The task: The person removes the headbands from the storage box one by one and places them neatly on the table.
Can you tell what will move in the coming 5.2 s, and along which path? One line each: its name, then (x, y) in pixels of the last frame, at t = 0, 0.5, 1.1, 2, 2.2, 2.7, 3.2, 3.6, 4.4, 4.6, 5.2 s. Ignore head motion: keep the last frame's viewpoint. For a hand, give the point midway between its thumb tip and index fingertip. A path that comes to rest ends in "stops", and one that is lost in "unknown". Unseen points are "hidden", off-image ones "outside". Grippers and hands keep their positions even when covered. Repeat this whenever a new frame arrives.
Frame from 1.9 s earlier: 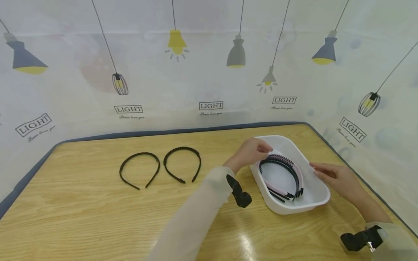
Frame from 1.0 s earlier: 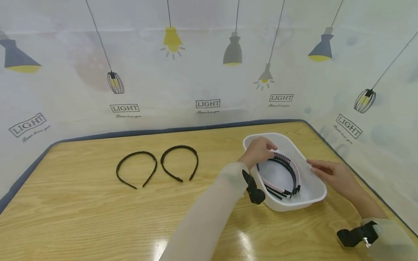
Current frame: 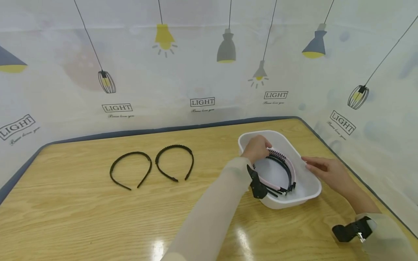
pink toothed headband: (274, 169) (274, 169) (274, 169) (275, 162) (273, 159) (265, 151) (250, 149) (239, 148) (215, 149) (213, 150) (210, 156)
left hand: (267, 149) (265, 148) (265, 148) (264, 140) (262, 137) (254, 130) (242, 129) (231, 129) (209, 131) (208, 132) (205, 138)

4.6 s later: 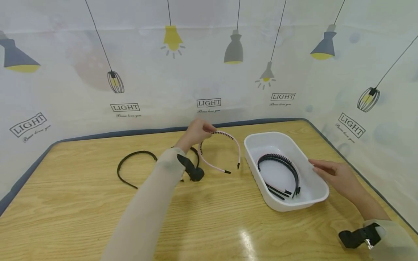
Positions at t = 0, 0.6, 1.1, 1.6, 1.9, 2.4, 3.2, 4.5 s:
pink toothed headband: (219, 151) (216, 157) (220, 157) stops
left hand: (214, 133) (211, 138) (216, 139) (218, 140) (219, 141) (221, 142) (224, 138) (252, 137)

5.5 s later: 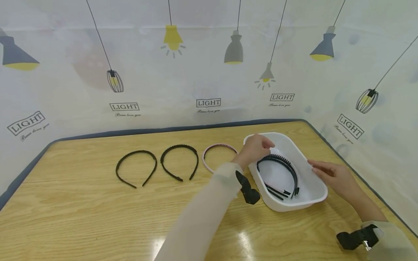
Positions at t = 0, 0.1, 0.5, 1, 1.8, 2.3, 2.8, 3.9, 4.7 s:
pink toothed headband: (278, 173) (278, 173) (278, 173) (278, 173) (278, 173) (277, 174) (278, 174) (280, 169) (276, 160)
left hand: (269, 148) (270, 148) (273, 150) (276, 152) (271, 154) (271, 152) (272, 151) (271, 146) (268, 137)

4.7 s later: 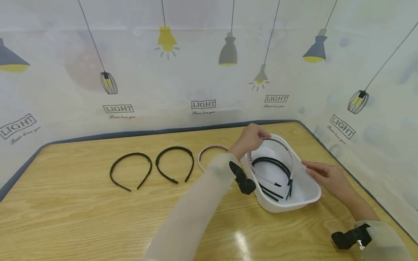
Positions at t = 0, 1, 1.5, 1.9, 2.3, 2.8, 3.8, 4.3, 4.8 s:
pink toothed headband: (271, 161) (245, 156) (224, 157) (210, 162) (197, 169) (181, 176) (151, 194) (141, 205) (133, 215)
left hand: (262, 138) (240, 132) (223, 134) (210, 138) (198, 144) (183, 151) (155, 167) (146, 177) (140, 185)

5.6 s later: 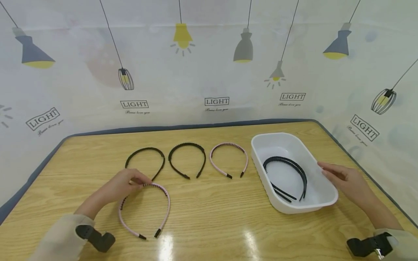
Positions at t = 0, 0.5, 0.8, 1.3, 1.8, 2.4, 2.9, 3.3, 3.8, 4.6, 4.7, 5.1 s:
left hand: (151, 182) (150, 182) (149, 183) (149, 181) (159, 172) (191, 166) (214, 163) (233, 165) (259, 163) (283, 159) (284, 158) (289, 157)

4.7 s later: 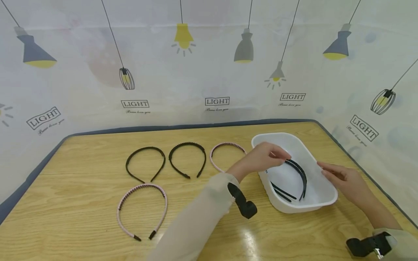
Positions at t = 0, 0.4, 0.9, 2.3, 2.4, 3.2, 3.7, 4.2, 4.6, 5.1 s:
left hand: (284, 158) (289, 156) (291, 155) (284, 149) (284, 150) (277, 155) (274, 152) (275, 152) (276, 151) (280, 148)

